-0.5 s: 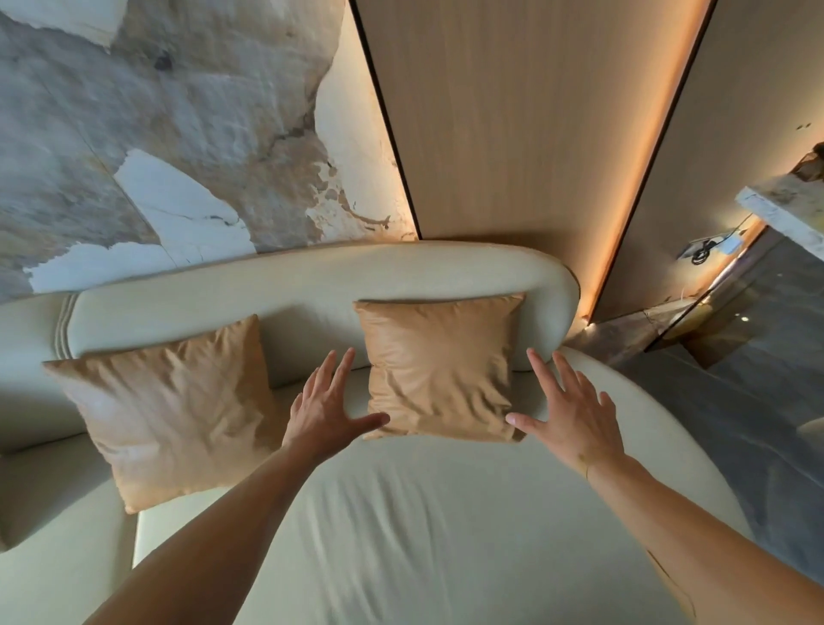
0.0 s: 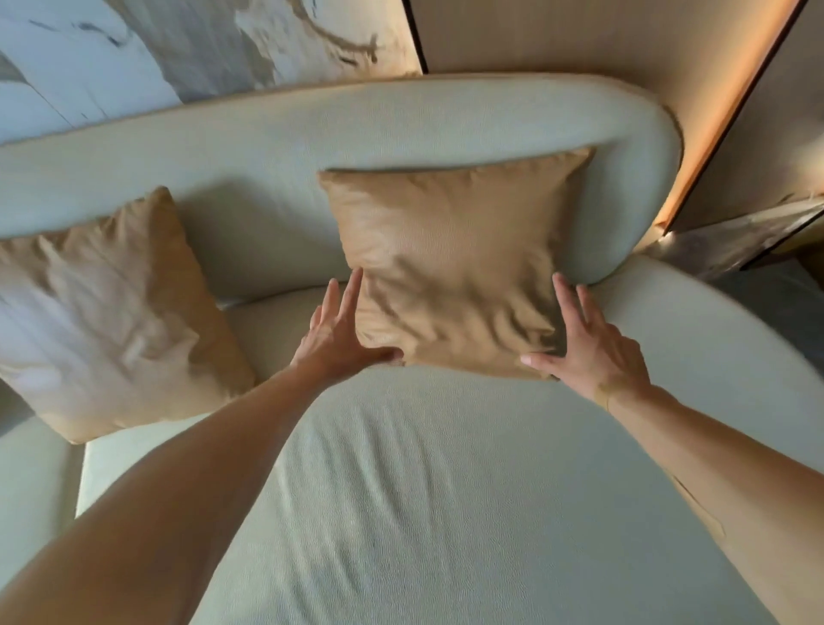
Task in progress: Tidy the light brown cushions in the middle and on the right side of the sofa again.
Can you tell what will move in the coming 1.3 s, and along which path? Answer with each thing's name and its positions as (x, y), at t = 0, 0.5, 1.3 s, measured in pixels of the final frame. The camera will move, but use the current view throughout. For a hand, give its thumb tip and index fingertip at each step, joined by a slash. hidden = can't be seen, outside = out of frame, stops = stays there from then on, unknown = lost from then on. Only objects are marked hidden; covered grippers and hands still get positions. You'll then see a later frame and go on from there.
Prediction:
light brown leather cushion: (457, 264) (454, 262) (498, 253)
left hand: (405, 355)/(357, 265) (403, 330)/(352, 245) (444, 319)/(400, 236)
right hand: (522, 356)/(561, 274) (499, 326)/(561, 244) (545, 311)/(616, 229)

